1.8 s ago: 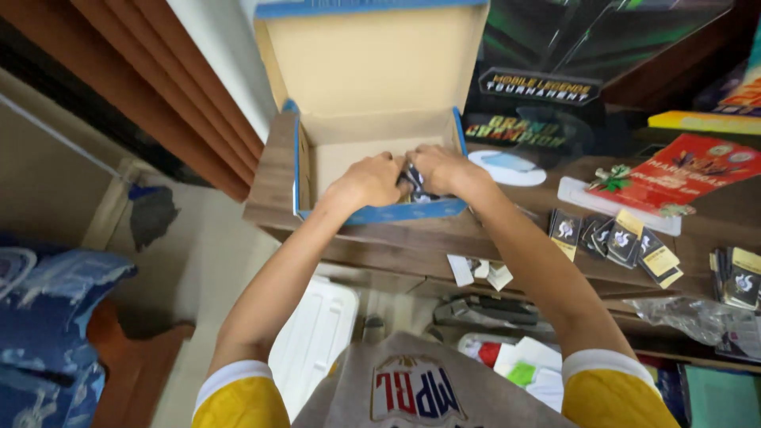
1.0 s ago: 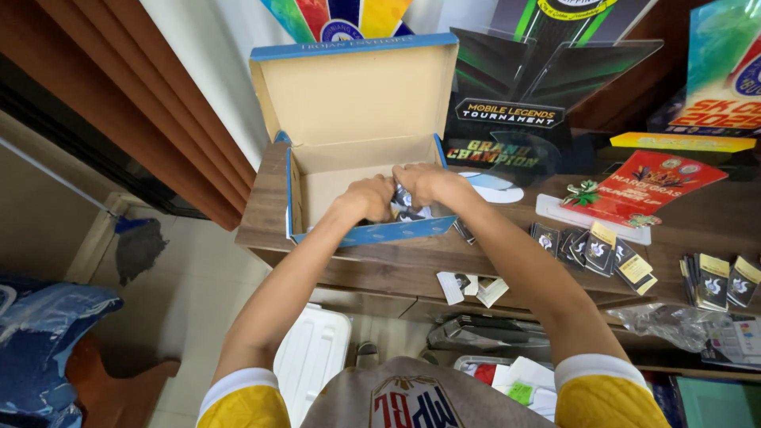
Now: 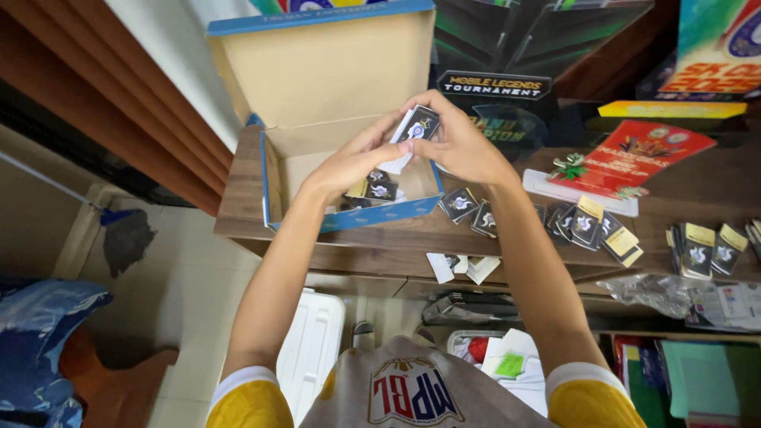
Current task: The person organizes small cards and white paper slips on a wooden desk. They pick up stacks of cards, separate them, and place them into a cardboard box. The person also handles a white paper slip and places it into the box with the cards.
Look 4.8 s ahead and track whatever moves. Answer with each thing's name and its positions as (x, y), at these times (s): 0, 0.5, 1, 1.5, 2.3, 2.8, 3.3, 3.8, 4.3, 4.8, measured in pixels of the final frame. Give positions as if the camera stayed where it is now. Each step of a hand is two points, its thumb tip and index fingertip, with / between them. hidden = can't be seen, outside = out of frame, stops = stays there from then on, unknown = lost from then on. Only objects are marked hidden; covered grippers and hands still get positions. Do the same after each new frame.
black card with white emblem: (417, 126) (479, 223) (476, 262) (473, 255) (469, 244) stops
black and gold card with white back: (398, 149) (447, 214) (440, 261) (434, 270) (489, 277) (504, 308) (511, 283) (506, 267) (512, 259) (494, 253)
left hand: (409, 143)/(415, 111) (458, 224)/(467, 220) (452, 264)/(454, 260) (426, 265)/(445, 262) (475, 288)/(491, 254) (489, 296)/(499, 266) (491, 288)/(492, 256) (495, 287)/(497, 254) (499, 299)/(510, 272) (351, 266)/(342, 237)
right hand: (407, 145)/(405, 113) (482, 221)/(487, 190) (495, 259)/(498, 243) (470, 237)/(473, 224) (504, 283)/(506, 267) (527, 311)/(533, 294) (525, 302)/(527, 296) (515, 281)/(517, 278) (513, 280)/(517, 273) (368, 237)/(365, 209)

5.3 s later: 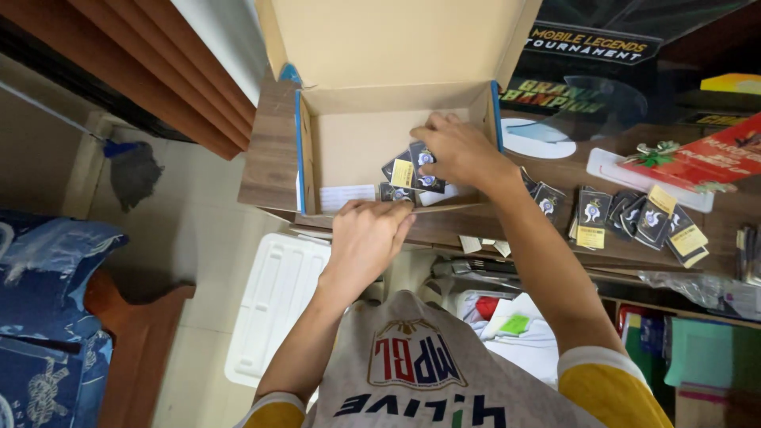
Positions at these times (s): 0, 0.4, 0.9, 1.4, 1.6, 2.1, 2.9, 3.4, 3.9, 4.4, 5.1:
blue cardboard box: (396, 133) (399, 131) (400, 119) (398, 119) (398, 121) (399, 116) (393, 120) (393, 120) (392, 119) (397, 116) (398, 114)
bunch of black and gold cards: (415, 171) (412, 173) (397, 180) (421, 147) (421, 147) (421, 147) (421, 147) (401, 168) (399, 167) (398, 166) (409, 138)
card with white lined back: (347, 196) (347, 196) (347, 196) (338, 182) (337, 187) (344, 179) (385, 147) (406, 172) (403, 173) (403, 172) (417, 139)
left hand: (411, 216)/(407, 212) (415, 212)/(408, 207) (410, 204)/(407, 192) (411, 203)/(405, 200) (410, 203)/(404, 199) (410, 205)/(405, 201) (406, 198)/(399, 204) (408, 196)/(397, 204) (407, 196)/(398, 202) (412, 192)/(401, 199) (410, 189)/(401, 194)
right hand: (425, 174)/(415, 135) (426, 173)/(410, 145) (383, 168)/(366, 149) (360, 187)/(355, 174) (360, 191)/(356, 181) (359, 187)/(356, 169) (394, 149)/(387, 134) (416, 185)/(415, 141) (413, 182)/(405, 141) (412, 180)/(404, 152) (419, 142)/(417, 125)

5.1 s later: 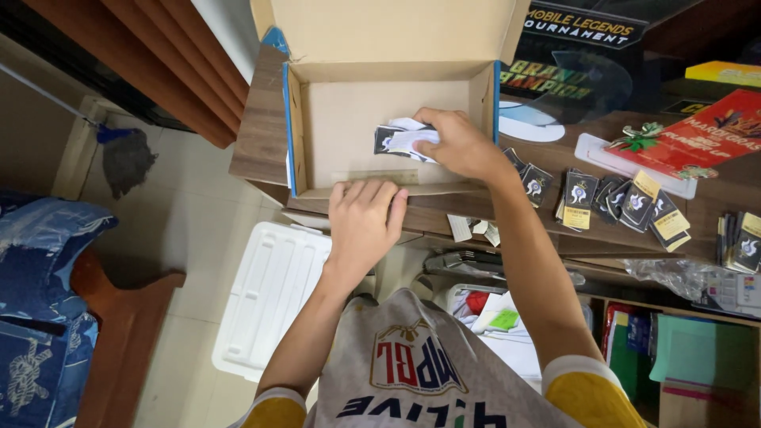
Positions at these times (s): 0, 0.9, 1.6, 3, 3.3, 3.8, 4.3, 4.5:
blue cardboard box: (391, 117) (403, 111) (446, 99) stops
bunch of black and gold cards: (403, 140) (410, 154) (418, 139) (609, 261) (600, 261) (561, 233) (441, 209) (391, 214)
card with white lined back: (411, 141) (414, 155) (420, 137) (577, 269) (565, 268) (535, 247) (439, 224) (399, 227)
folded white paper piece: hidden hidden hidden hidden (665, 237) (609, 209) (421, 211) (346, 228)
left hand: (403, 192)/(394, 197) (383, 160)/(385, 135) (398, 152)/(397, 118) (569, 239)/(571, 247) (561, 235)/(564, 239) (498, 210)/(505, 209) (371, 208)/(368, 192) (329, 221)/(323, 206)
right hand: (414, 145)/(413, 127) (406, 166)/(402, 148) (409, 150)/(410, 140) (558, 268)/(560, 250) (552, 265)/(554, 246) (519, 240)/(522, 223) (422, 218)/(423, 197) (381, 224)/(381, 197)

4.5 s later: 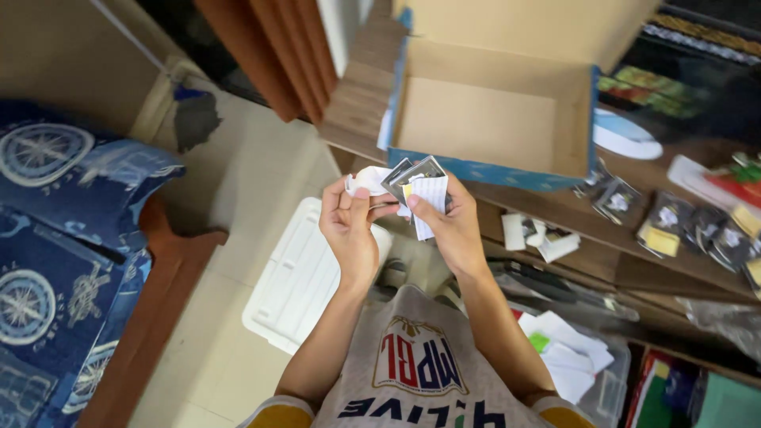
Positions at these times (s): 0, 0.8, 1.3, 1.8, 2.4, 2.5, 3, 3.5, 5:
bunch of black and gold cards: (419, 185) (400, 170) (402, 159) (404, 161) (431, 184) (447, 187) (534, 211) (565, 231) (542, 194)
card with white lined back: (428, 204) (407, 187) (409, 175) (409, 177) (440, 201) (454, 204) (543, 235) (581, 253) (573, 237)
folded white paper piece: (369, 182) (346, 137) (352, 100) (361, 91) stops
left hand: (361, 189)/(358, 175) (354, 160)/(355, 156) (359, 139)/(370, 139) (353, 143)/(357, 160) (423, 170)/(430, 147) (441, 171)/(454, 155) (522, 180)/(538, 169) (550, 199)/(563, 186) (548, 194)/(548, 171)
right hand: (411, 199)/(415, 174) (393, 177)/(398, 170) (393, 164)/(399, 155) (394, 165)/(399, 157) (424, 197)/(430, 178) (438, 202)/(447, 181) (548, 226)/(563, 221) (592, 247)/(592, 239) (589, 251)/(575, 234)

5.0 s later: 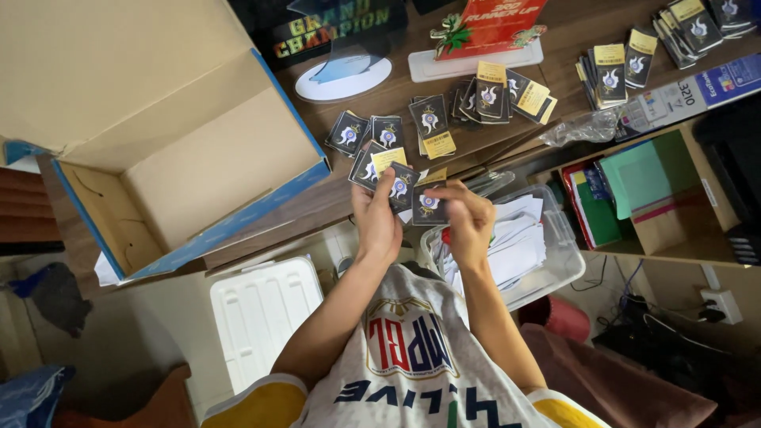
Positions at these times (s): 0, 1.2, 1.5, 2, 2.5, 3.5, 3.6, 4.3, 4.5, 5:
bunch of black and gold cards: (386, 174) (403, 179) (407, 176) (406, 182) (395, 179) (385, 193) (382, 192) (377, 183) (371, 182) (362, 176)
card with white lined back: (430, 199) (430, 187) (419, 179) (410, 183) (395, 179) (386, 193) (383, 193) (378, 183) (372, 183) (363, 176)
black card with white emblem: hidden hidden hidden (426, 217) (456, 196) (402, 155) (397, 152) (398, 142) (386, 145) (386, 145)
small white paper slip: hidden (415, 221) (416, 221) (418, 221) (421, 221) (405, 236) (402, 236) (403, 225) (397, 222) (391, 211)
left hand: (389, 171)/(376, 149) (408, 180)/(392, 154) (418, 181)/(403, 153) (404, 180)/(403, 170) (383, 172)/(399, 164) (375, 183)/(393, 176) (371, 182)/(389, 175) (366, 173)/(389, 166) (357, 173)/(384, 165) (344, 173)/(381, 158)
right hand: (449, 203)/(432, 193) (431, 191)/(436, 180) (427, 191)/(437, 181) (425, 202)/(426, 178) (458, 185)/(459, 182) (408, 136)/(418, 135) (403, 137)/(402, 131) (389, 127)/(383, 115) (397, 132)/(393, 120) (395, 224)/(397, 195)

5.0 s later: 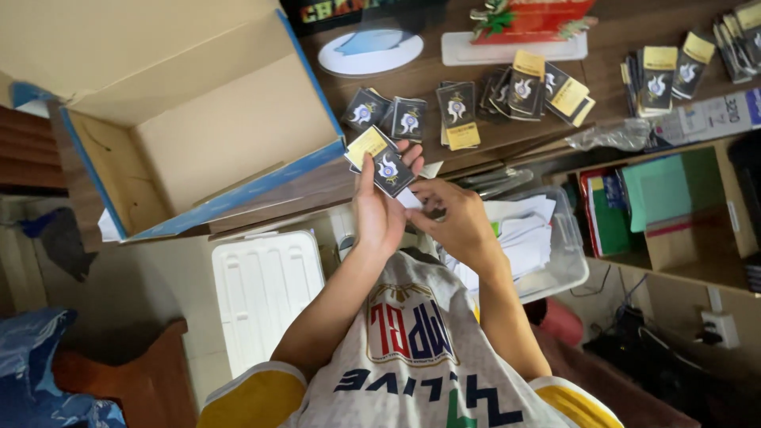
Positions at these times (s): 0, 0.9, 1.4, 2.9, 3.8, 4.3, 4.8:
bunch of black and gold cards: (380, 162) (379, 174) (373, 170) (432, 188) (443, 201) (468, 170) (468, 166)
small white paper slip: (409, 200) (411, 178) (405, 181) (372, 114) stops
left hand: (363, 156)/(403, 145) (373, 170)/(384, 152) (384, 174)/(382, 145) (409, 175)/(439, 147) (431, 189)/(449, 201) (429, 160)/(436, 133) (440, 166)/(443, 143)
right hand: (409, 215)/(414, 185) (430, 177)/(430, 160) (418, 180)/(424, 166) (437, 193)/(454, 169) (470, 197)/(478, 191) (498, 182)/(506, 175) (477, 187)/(491, 165)

